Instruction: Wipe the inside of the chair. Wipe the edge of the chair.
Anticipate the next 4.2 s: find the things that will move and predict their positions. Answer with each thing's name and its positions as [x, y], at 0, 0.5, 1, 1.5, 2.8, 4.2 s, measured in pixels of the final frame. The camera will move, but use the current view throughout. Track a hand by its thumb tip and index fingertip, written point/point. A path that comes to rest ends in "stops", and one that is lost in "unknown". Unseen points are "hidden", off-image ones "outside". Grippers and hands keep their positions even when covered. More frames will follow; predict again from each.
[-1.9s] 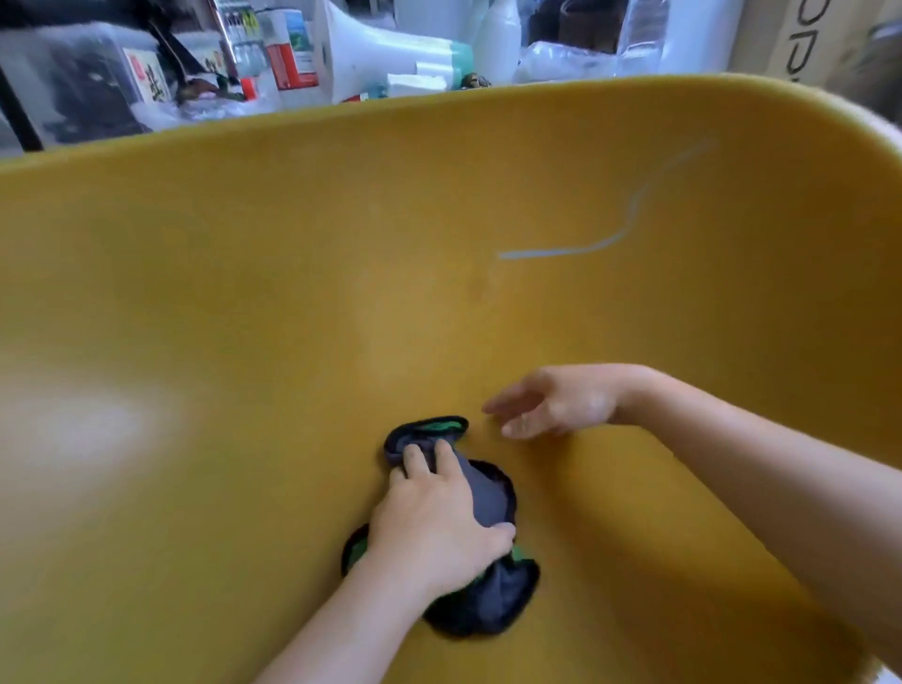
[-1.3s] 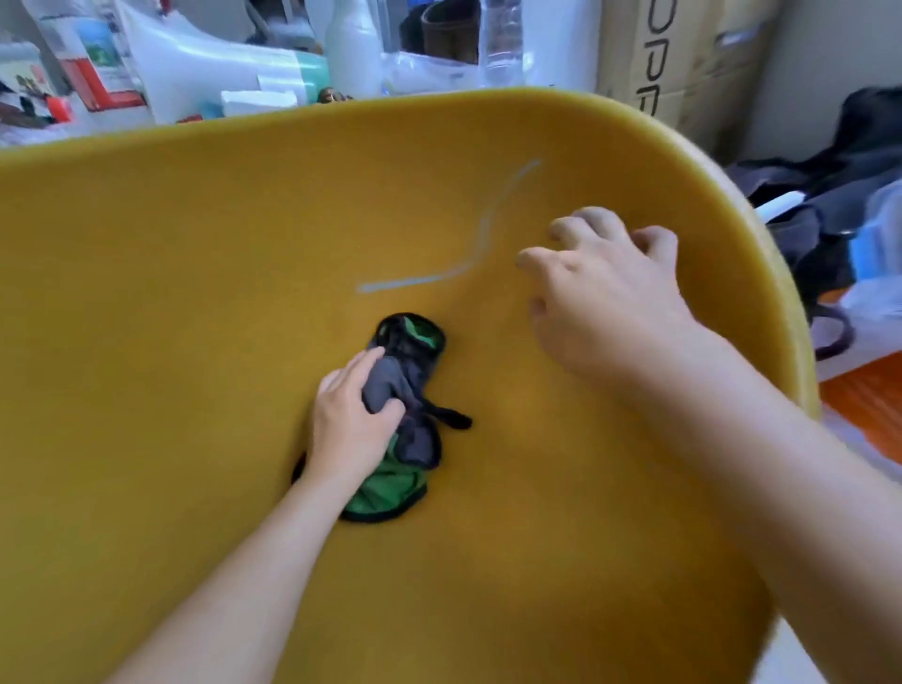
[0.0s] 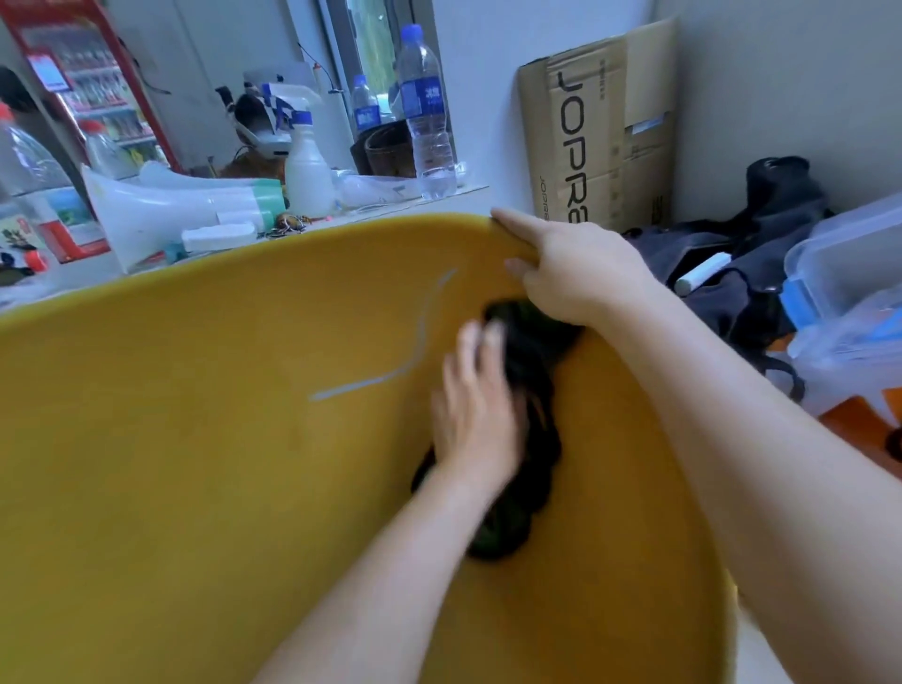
green and gray cleaning cloth: [521, 426] [458, 318] [539, 412] [502, 451] [439, 299] [510, 594]
left hand: [508, 375]/[486, 315] [447, 274]/[415, 265] [587, 375]/[539, 337] [567, 453]/[542, 403] [473, 255]/[441, 233] [516, 616]/[557, 471]
right hand: [508, 256]/[492, 201] [554, 250]/[529, 193] [560, 249]/[543, 209] [532, 242]/[516, 213] [533, 216]/[535, 224] [601, 515]/[568, 469]

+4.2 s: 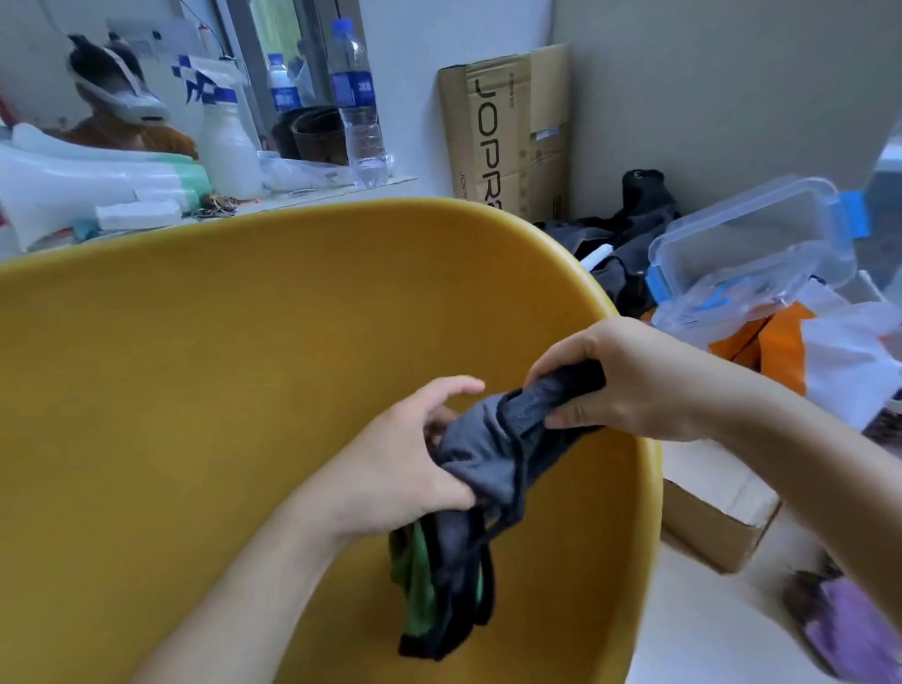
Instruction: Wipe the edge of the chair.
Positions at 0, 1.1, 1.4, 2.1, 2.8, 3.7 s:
green and gray cleaning cloth: [479, 479] [389, 537] [406, 534] outside outside [580, 589]
left hand: [485, 493]/[507, 392] [277, 537]/[340, 546] [428, 538]/[428, 520] outside outside outside
right hand: [538, 417]/[514, 391] [479, 547]/[438, 501] [446, 524]/[451, 498] [609, 501]/[600, 413] [627, 499]/[585, 483] outside/[546, 642]

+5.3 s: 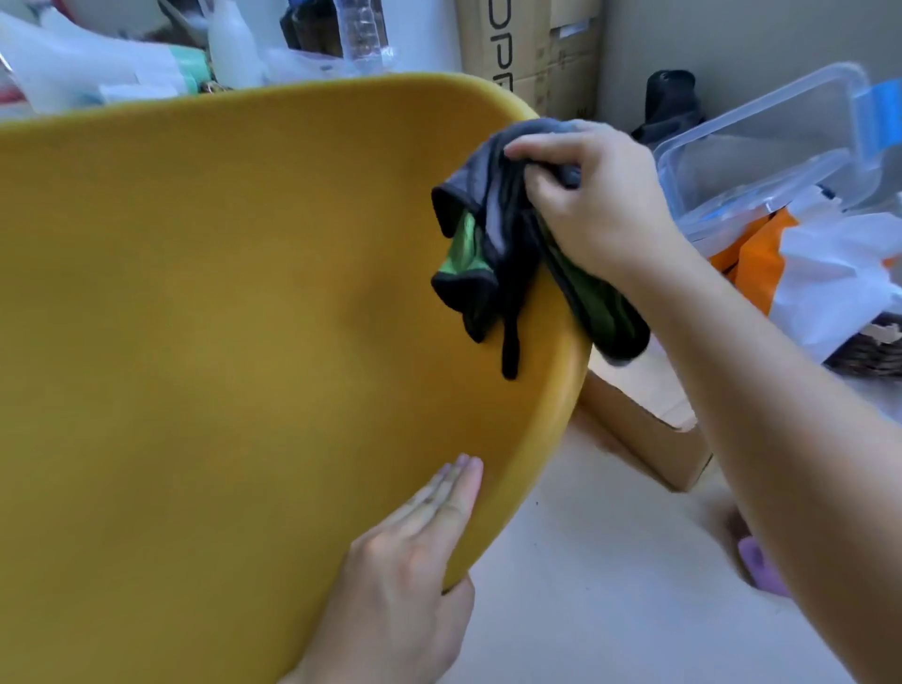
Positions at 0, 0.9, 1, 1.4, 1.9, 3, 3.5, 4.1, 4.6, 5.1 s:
green and gray cleaning cloth: [521, 233] [516, 181] [530, 179] [451, 124] [401, 112] [356, 155] [182, 162] [71, 190] outside outside
left hand: [454, 566]/[472, 459] [548, 226]/[553, 174] [588, 175]/[598, 154] [532, 71]/[522, 109] [482, 54]/[464, 93] [396, 44]/[393, 88] [186, 74]/[203, 94] [87, 103]/[87, 107] [5, 131]/[8, 106] outside
right hand: [530, 147]/[501, 123] [571, 99]/[591, 44] [608, 134]/[616, 83] [507, 199]/[588, 121] [550, 204]/[612, 95] [412, 73]/outside [403, 106]/[417, 70] [227, 143]/[246, 84] [78, 160]/[86, 104] outside

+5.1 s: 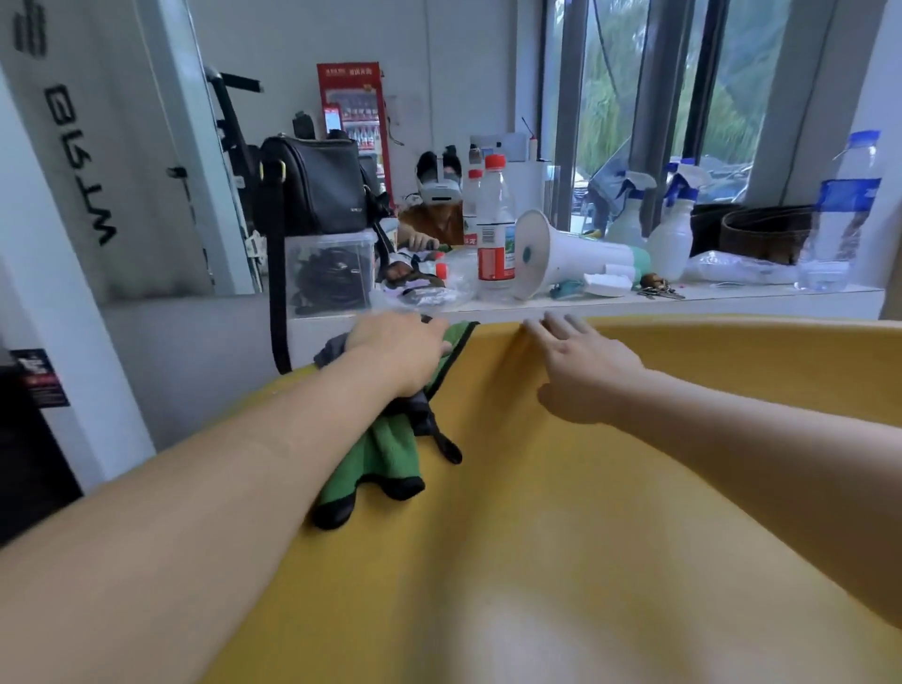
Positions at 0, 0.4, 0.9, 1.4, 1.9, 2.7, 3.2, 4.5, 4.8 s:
green and gray cleaning cloth: [388, 416] [314, 461] [302, 477] outside outside outside hidden outside hidden
yellow plastic chair: [592, 536] [592, 536] [592, 536] [592, 536] [592, 536] [592, 536] [592, 536] [592, 536] outside
left hand: [445, 336]/[433, 323] [345, 391]/[344, 349] [127, 474]/[130, 409] [201, 561]/[125, 481] outside unknown
right hand: [549, 381]/[530, 310] [475, 388]/[459, 321] [208, 413]/[208, 408] outside/[73, 666] outside unknown

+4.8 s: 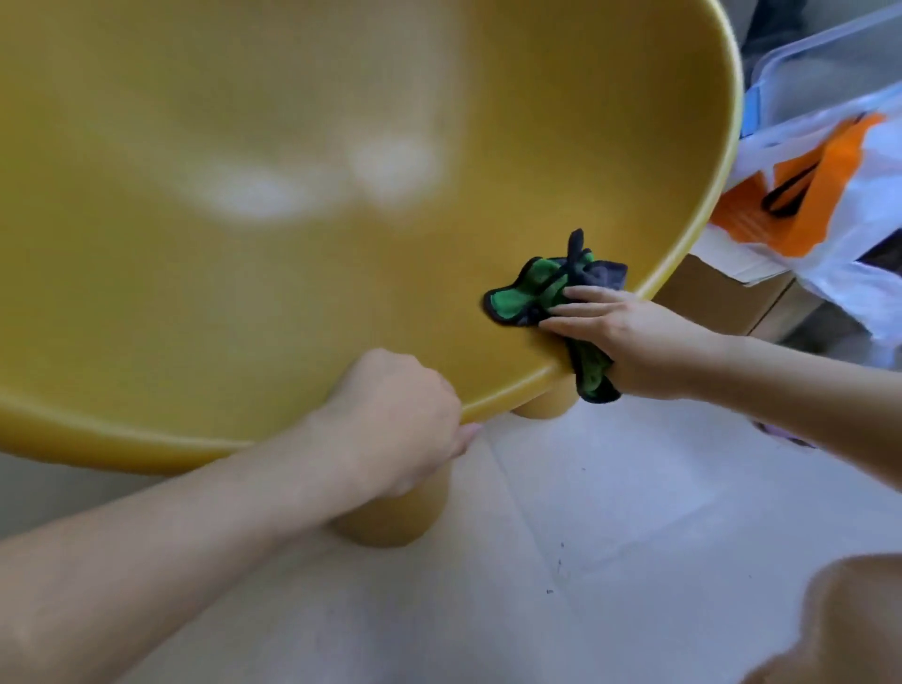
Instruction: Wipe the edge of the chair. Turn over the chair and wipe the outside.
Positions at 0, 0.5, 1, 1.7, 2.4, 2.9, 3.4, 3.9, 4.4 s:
green and gray cleaning cloth: [564, 303] [629, 255] [624, 286] [455, 406] [77, 397] [689, 395] [748, 303] [671, 309] [795, 263]
yellow plastic chair: [352, 240] [381, 238] [399, 226] [423, 234] [316, 214] [326, 267] [384, 296] [366, 276] [372, 267]
left hand: [495, 417]/[442, 399] [585, 382]/[544, 378] [555, 375]/[508, 378] [232, 319]/[173, 298] outside unknown
right hand: [612, 352]/[544, 314] [671, 302]/[621, 266] [666, 324]/[613, 305] [448, 358]/[338, 333] outside/[110, 338] [694, 310]/[667, 221] [835, 220]/[810, 222] [766, 248]/[707, 260] [875, 178]/outside

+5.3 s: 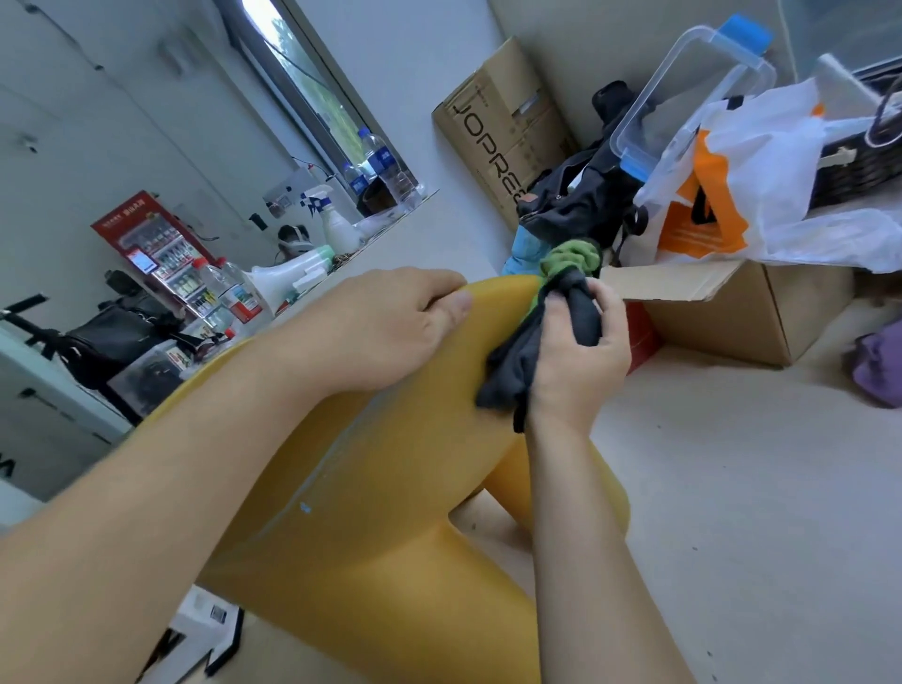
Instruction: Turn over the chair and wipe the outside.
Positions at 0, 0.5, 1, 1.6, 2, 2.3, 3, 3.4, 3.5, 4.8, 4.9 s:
green and gray cleaning cloth: [543, 331] [526, 307] [496, 344] [511, 416] [483, 387] [488, 478] [466, 473] [438, 377] [480, 424] [489, 326] [522, 370]
yellow plastic chair: [381, 472] [387, 461] [367, 472] [354, 477] [344, 480] [353, 497] [356, 476] [353, 455] [363, 453] [374, 445] [369, 442]
left hand: [467, 289]/[466, 299] [490, 255]/[473, 290] [445, 267]/[471, 260] [403, 265]/[436, 267] [392, 276]/[441, 267] [393, 333]/[413, 268] [370, 314]/[389, 322] [385, 280]/[406, 313] [388, 283]/[423, 287] [436, 255]/[442, 249] [419, 281]/[435, 245]
right hand: [559, 291]/[581, 276] [507, 285]/[531, 247] [493, 295]/[519, 260] [536, 387]/[530, 372] [482, 375]/[513, 338] [509, 445]/[533, 427] [497, 454]/[525, 440] [386, 384]/[402, 337] [468, 409]/[499, 375] [489, 288]/[502, 260] [546, 310]/[556, 296]

